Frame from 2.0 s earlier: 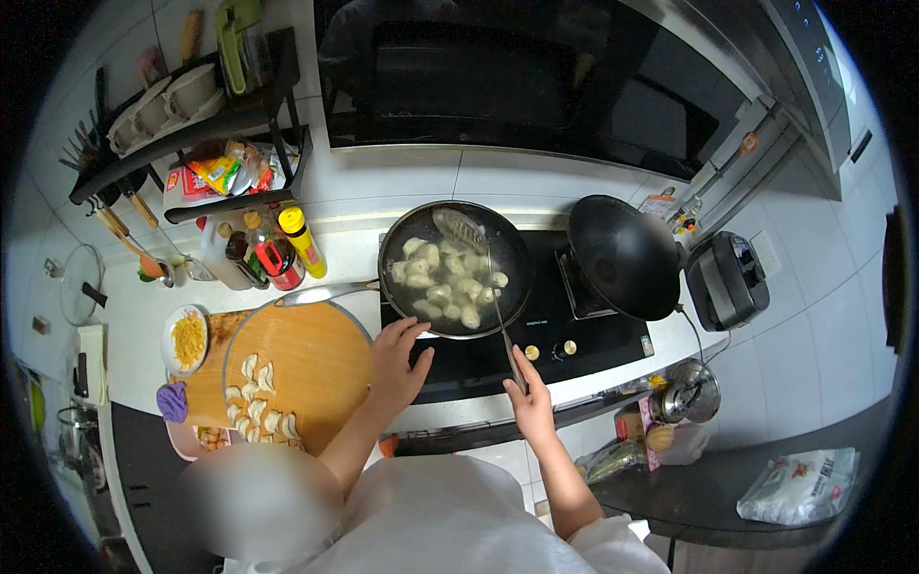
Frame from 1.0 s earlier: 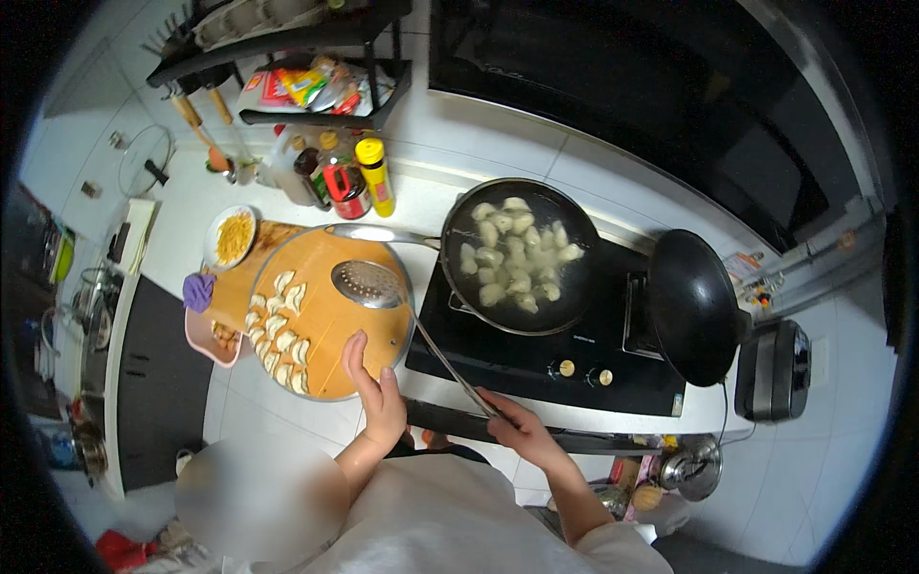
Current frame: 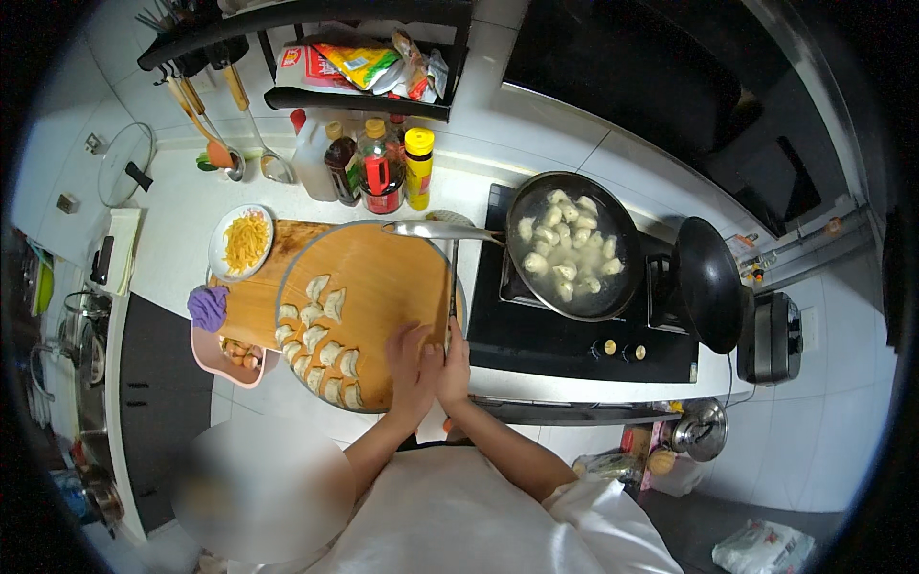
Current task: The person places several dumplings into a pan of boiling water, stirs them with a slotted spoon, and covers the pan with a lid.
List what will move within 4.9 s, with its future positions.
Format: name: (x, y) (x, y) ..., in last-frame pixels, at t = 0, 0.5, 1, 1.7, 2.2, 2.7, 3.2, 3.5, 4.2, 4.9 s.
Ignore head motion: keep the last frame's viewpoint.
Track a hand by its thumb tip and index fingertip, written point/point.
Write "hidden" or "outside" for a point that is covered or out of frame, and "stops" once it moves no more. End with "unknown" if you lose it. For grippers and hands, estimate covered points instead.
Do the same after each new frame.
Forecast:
white dumpling: (317, 287) (317, 287) (317, 287) (329, 290) (328, 286) (319, 283) (315, 284) (317, 287) (422, 311) (531, 321)
white dumpling: (335, 304) (335, 304) (335, 304) (334, 312) (336, 314) (336, 315) (350, 312) (349, 301) (495, 325) (566, 350)
left hand: (427, 351)/(426, 332) (421, 351)/(425, 339) (338, 316)/(327, 296) (333, 301)/(325, 281) (327, 296)/(323, 279) (315, 290)/(319, 281) (314, 290)/(319, 279) (313, 288)/(322, 275) (406, 287)/(437, 281) (515, 303)/(544, 292)
right hand: (439, 347)/(458, 319) (424, 350)/(448, 325) (393, 349)/(394, 314) (354, 320)/(339, 299) (353, 324)/(337, 306) (351, 324)/(335, 306) (361, 318)/(348, 310) (358, 305)/(344, 291) (464, 337)/(465, 307) (540, 341)/(554, 331)

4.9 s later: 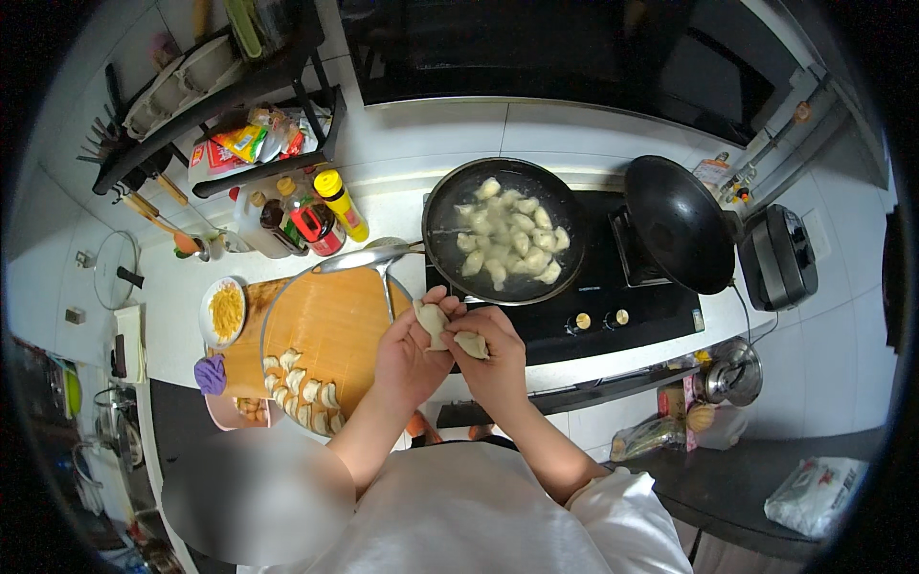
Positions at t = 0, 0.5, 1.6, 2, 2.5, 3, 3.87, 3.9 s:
metal slotted spoon: (386, 281) (386, 281) (386, 281) (386, 281) (386, 281) (386, 281) (405, 289) (405, 290)
white dumpling: (432, 323) (478, 269) hidden hidden hidden hidden hidden hidden
white dumpling: (472, 343) (560, 286) (523, 282) (534, 264) (510, 249) (493, 248) stops
left hand: (414, 309)/(438, 291) (481, 269)/(489, 252) (511, 268)/(507, 268) (484, 252)/(490, 248) (471, 261)/(482, 256) (406, 321)/(411, 323) (362, 357)/(375, 357) (363, 355)/(377, 354)
right hand: (448, 339)/(455, 327) (533, 299)/(546, 267) (526, 289)/(517, 266) (529, 278)/(529, 254) (515, 255)/(509, 239) (428, 353)/(422, 341) (424, 357)/(442, 351) (430, 361)/(447, 355)

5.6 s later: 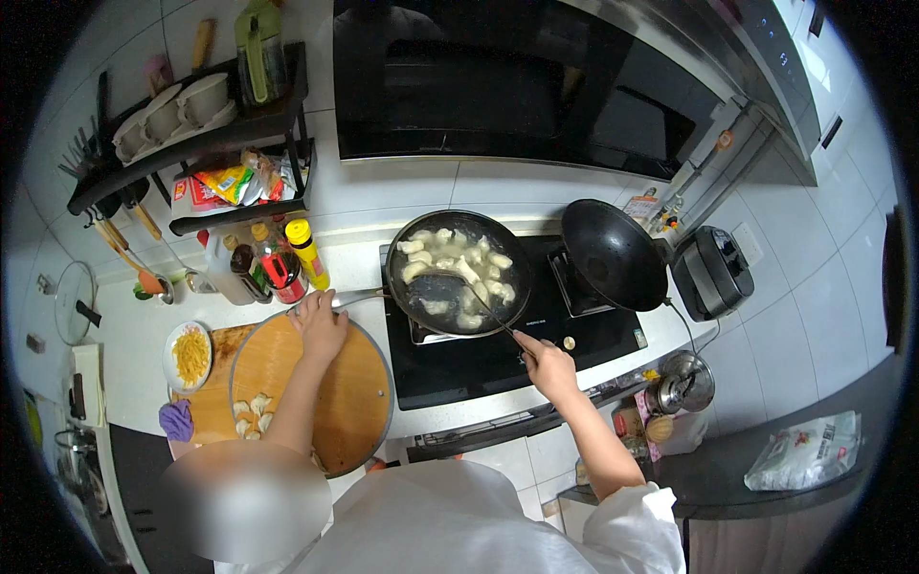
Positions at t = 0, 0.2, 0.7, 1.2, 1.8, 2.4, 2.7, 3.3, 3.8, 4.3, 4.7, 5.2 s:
metal slotted spoon: (474, 301) (473, 291) (502, 284) (474, 315) (493, 302) (515, 283) (509, 286) (502, 297) (364, 370) (344, 343) (342, 343) (337, 349)
left hand: (345, 316)/(332, 293) (345, 317)/(332, 294) (345, 316)/(333, 293) (346, 317)/(334, 293) (346, 317)/(334, 294) (355, 317)/(350, 295) (391, 332)/(391, 313) (411, 367)/(414, 351) (303, 411)/(314, 425) (339, 416)/(348, 412) (341, 412)/(350, 410) (279, 438)/(287, 424)
right hand: (530, 359)/(520, 335) (524, 350)/(515, 326) (524, 340)/(525, 317) (495, 347)/(495, 335) (522, 362)/(521, 338) (539, 373)/(540, 337) (528, 375)/(532, 342) (519, 382)/(522, 351) (429, 459)/(419, 426) (370, 417)/(366, 388) (363, 421)/(359, 390) (322, 428)/(328, 402)

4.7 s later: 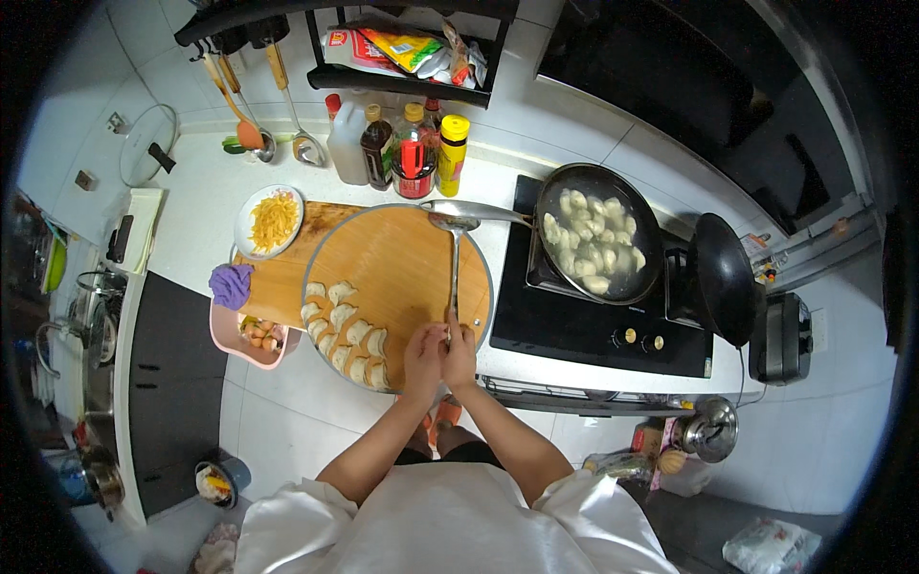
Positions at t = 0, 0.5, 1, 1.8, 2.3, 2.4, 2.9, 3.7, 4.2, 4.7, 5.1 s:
glass lid with black handle: (148, 146) (148, 146) (148, 146) (148, 146) (148, 146) (148, 146) (163, 150) (137, 149) (131, 225) (203, 364) (359, 358)
left hand: (436, 330)/(444, 331) (356, 338)/(369, 324) (138, 342)/(157, 310) (101, 244)/(117, 227) (120, 194)/(137, 183) (124, 189)/(141, 180) (135, 177)/(150, 170) (119, 185)/(130, 179) (125, 246)/(121, 224) (174, 320)/(173, 293) (291, 305)/(299, 275)
right hand: (442, 344)/(453, 312) (407, 340)/(422, 315) (165, 317)/(188, 286) (109, 221)/(123, 210) (137, 185)/(150, 176) (145, 179)/(158, 168) (168, 166)/(177, 152) (145, 160)/(152, 148) (142, 228)/(150, 210) (210, 341)/(230, 326) (351, 337)/(385, 323)

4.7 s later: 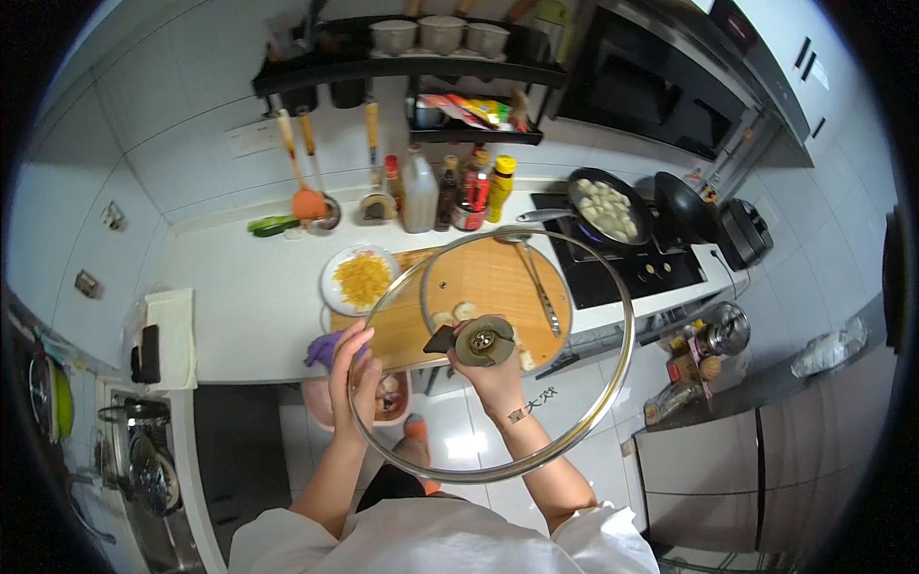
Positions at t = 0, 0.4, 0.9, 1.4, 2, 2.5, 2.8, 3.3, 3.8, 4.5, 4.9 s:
glass lid with black handle: (490, 352) (589, 286) (648, 231) (638, 205) (621, 202) (611, 206) stops
left hand: (374, 366)/(371, 334) (497, 298)/(492, 274) (588, 270)/(587, 255) (640, 264)/(641, 266) (619, 234)/(609, 211) (614, 228)/(605, 208) (613, 228)/(604, 210) (619, 231)/(610, 214) (623, 246)/(618, 233) (615, 339)/(613, 338) (602, 371)/(593, 358)
right hand: (445, 356)/(469, 327) (548, 300)/(565, 281) (629, 249)/(638, 238) (651, 221)/(656, 209) (626, 210)/(629, 200) (615, 210)/(619, 202) (615, 208)/(619, 202) (616, 210)/(618, 197) (646, 219)/(645, 221) (616, 345)/(612, 340) (609, 376)/(609, 349)

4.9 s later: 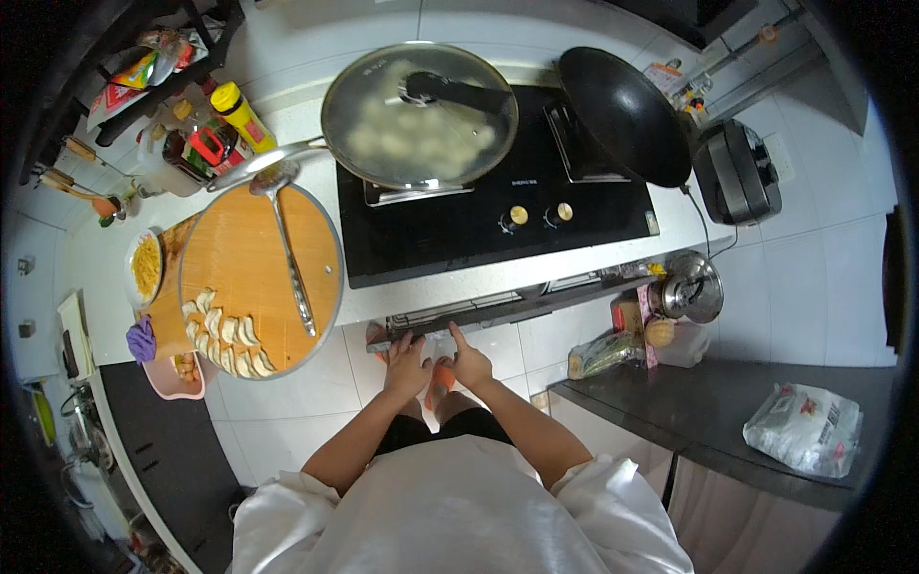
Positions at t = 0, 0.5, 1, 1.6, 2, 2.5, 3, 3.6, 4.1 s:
purple cloth: (141, 339) (141, 339) (141, 339) (141, 339) (141, 339) (146, 339) (160, 359) (398, 368) (385, 345)
left hand: (426, 361)/(420, 338) (437, 370)/(425, 338) (400, 360)/(395, 339) (220, 375)/(211, 350) (153, 353)/(143, 341) (156, 352)/(147, 339) (175, 382)/(164, 354) (367, 380)/(371, 363) (377, 370)/(379, 358)
right hand: (446, 364)/(455, 324) (490, 360)/(500, 315) (402, 360)/(397, 331) (229, 376)/(221, 343) (175, 383)/(165, 354) (182, 387)/(180, 372) (165, 379)/(172, 335) (396, 371)/(403, 348) (387, 371)/(382, 361)

